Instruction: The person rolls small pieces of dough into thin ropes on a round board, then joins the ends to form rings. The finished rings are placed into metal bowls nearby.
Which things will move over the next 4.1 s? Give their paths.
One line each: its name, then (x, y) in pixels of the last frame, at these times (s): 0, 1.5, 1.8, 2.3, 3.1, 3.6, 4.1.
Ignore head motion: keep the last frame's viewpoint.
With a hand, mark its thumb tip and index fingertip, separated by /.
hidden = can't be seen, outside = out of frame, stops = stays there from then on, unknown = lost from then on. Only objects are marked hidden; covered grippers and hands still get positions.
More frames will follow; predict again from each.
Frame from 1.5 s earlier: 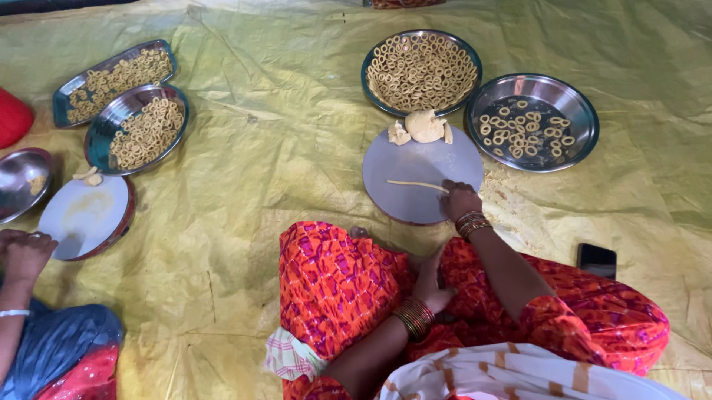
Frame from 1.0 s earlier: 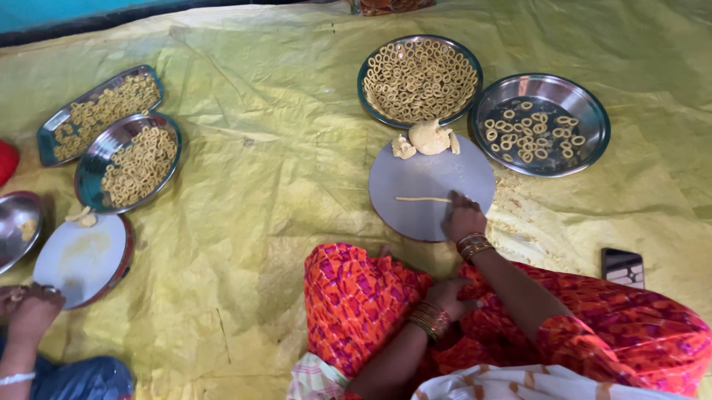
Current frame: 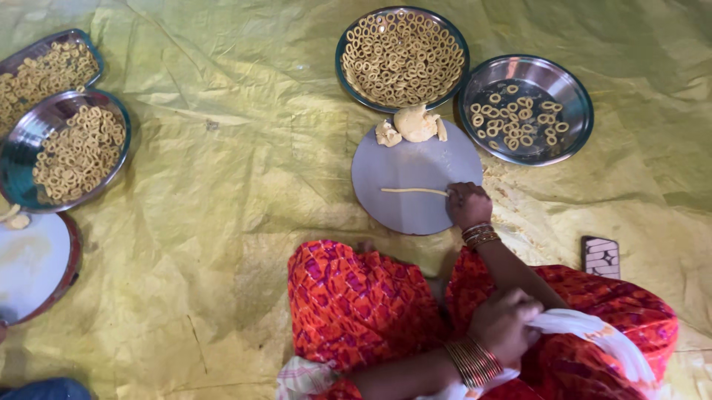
thin dough rope: (416, 190) (421, 185) (419, 173) (422, 172) (417, 202) (421, 177) (419, 167)
left hand: (544, 332)/(542, 310) (356, 161)/(352, 156) (360, 160)/(358, 156) (364, 159)/(365, 157) (369, 158)/(370, 159) (371, 162)/(371, 161) (373, 165)/(374, 163)
right hand: (451, 191)/(451, 189) (383, 226)/(387, 185) (375, 189)/(383, 155) (380, 188)/(389, 154) (386, 231)/(391, 196) (395, 192)/(416, 161) (391, 178)/(413, 146)

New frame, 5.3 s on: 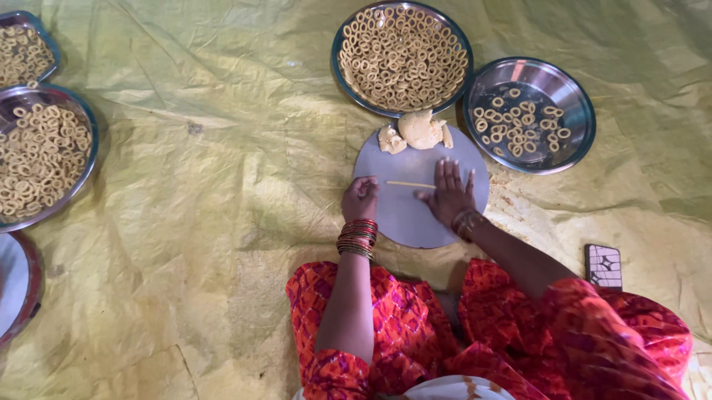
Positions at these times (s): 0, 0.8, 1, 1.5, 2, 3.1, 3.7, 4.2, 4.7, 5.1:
thin dough rope: (426, 186) (427, 185) (427, 210) (431, 184) (431, 186) (436, 209) (434, 203) (431, 187) (431, 204) (432, 195)
right hand: (417, 192)/(441, 161) (429, 196)/(450, 161) (444, 250)/(454, 208) (439, 197)/(459, 160) (442, 194)/(462, 159) (468, 240)/(480, 201) (443, 227)/(458, 188) (425, 192)/(447, 157) (427, 226)/(442, 188) (411, 224)/(429, 187)

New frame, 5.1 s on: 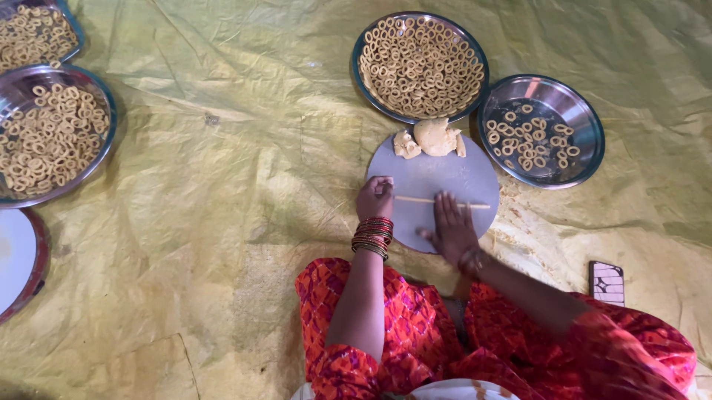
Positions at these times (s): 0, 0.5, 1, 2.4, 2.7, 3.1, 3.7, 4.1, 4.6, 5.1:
thin dough rope: (441, 202) (442, 189) (440, 198) (436, 195) (436, 212) (436, 195) (435, 198) (434, 221) (434, 218) (432, 193)
left hand: (389, 181)/(389, 179) (386, 178)/(386, 174) (378, 174)/(375, 173) (371, 173)/(372, 171) (374, 172)/(374, 171) stops
right hand: (418, 229)/(439, 194) (418, 199)/(443, 170) (402, 217)/(419, 180) (385, 204)/(387, 171) (386, 238)/(383, 211) (383, 209)/(386, 177) (386, 204)/(403, 168) (389, 250)/(394, 212) (391, 256)/(401, 215) (398, 211)/(417, 176)

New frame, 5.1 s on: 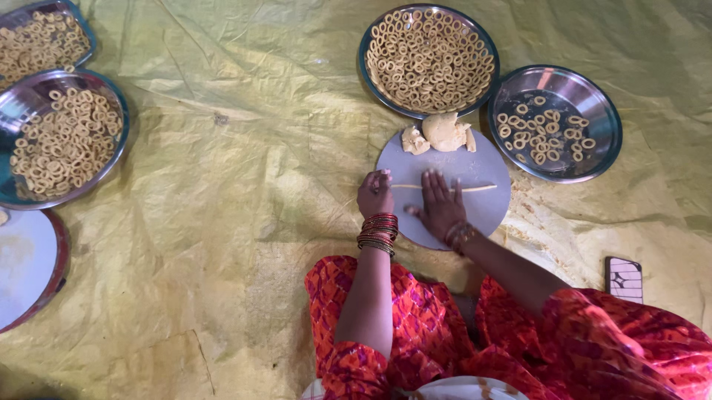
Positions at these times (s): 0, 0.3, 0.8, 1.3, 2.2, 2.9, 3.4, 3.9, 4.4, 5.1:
thin dough rope: (443, 189) (444, 202) (445, 208) (445, 191) (445, 210) (444, 206) (446, 201) (445, 185) (444, 185) (443, 211)
left hand: (385, 171)/(387, 171) (389, 173)/(388, 172) (388, 173)/(388, 173) (385, 173)/(387, 175) (386, 175)/(387, 176) (386, 176)/(386, 177) (383, 179)/(384, 180) (381, 181)/(381, 184) (388, 184)/(385, 186) (393, 206)/(396, 206)
right hand: (408, 208)/(426, 172) (412, 237)/(425, 198) (419, 248)/(430, 209) (419, 205)/(441, 172) (436, 247)/(452, 207) (456, 242)/(471, 205) (461, 234)/(476, 196) (459, 203)/(479, 169) (459, 199)/(480, 167) (498, 211)/(504, 194)

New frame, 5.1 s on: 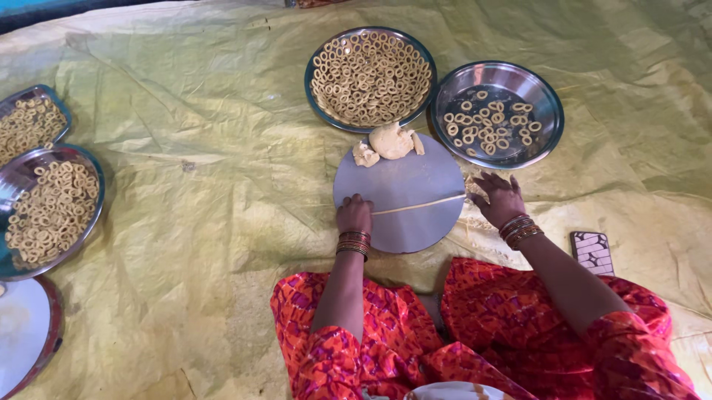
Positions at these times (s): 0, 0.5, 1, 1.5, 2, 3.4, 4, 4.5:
thin dough rope: (417, 206) (400, 205) (401, 198) (402, 205) (398, 189) (401, 203) (415, 203) (418, 206)
left hand: (368, 209)/(371, 208) (343, 206)/(344, 205) (354, 196)/(349, 188) (353, 195)/(349, 187) (355, 196)/(350, 190) (344, 198)/(345, 202) (382, 201)/(384, 192) (386, 204)/(384, 197)
right hand: (470, 196)/(475, 179) (445, 213)/(452, 187) (429, 225)/(446, 191) (434, 235)/(450, 200) (425, 223)/(439, 187) (451, 192)/(451, 181) (384, 226)/(386, 196) (390, 217)/(393, 210)

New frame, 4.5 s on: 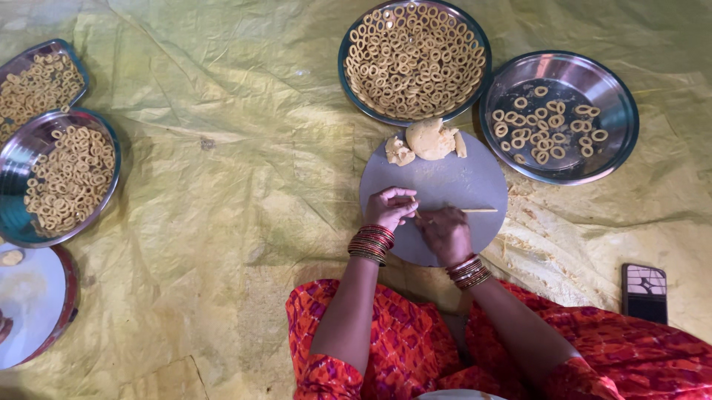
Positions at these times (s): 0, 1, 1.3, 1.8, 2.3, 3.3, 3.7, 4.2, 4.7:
thin dough rope: (452, 211) (450, 210) (450, 213) (465, 210) (450, 210) (446, 208) (439, 210) (429, 212) (418, 212)
small dough ring: hidden hidden hidden (432, 219) (561, 134) hidden hidden hidden hidden
left hand: (415, 204)/(414, 195) (417, 216)/(419, 201) (421, 217)/(419, 200) (424, 217)/(429, 202) (405, 214)/(409, 200) (415, 203)/(417, 192) (418, 205)/(415, 198) (419, 212)/(421, 206) (413, 207)/(417, 202)
right hand: (419, 222)/(422, 215) (435, 210)/(436, 199) (441, 210)/(440, 196) (441, 216)/(433, 210) (529, 178)/(537, 165) (432, 219)/(431, 203) (427, 219)/(424, 211) (425, 216)/(427, 212) (440, 208)/(436, 195)

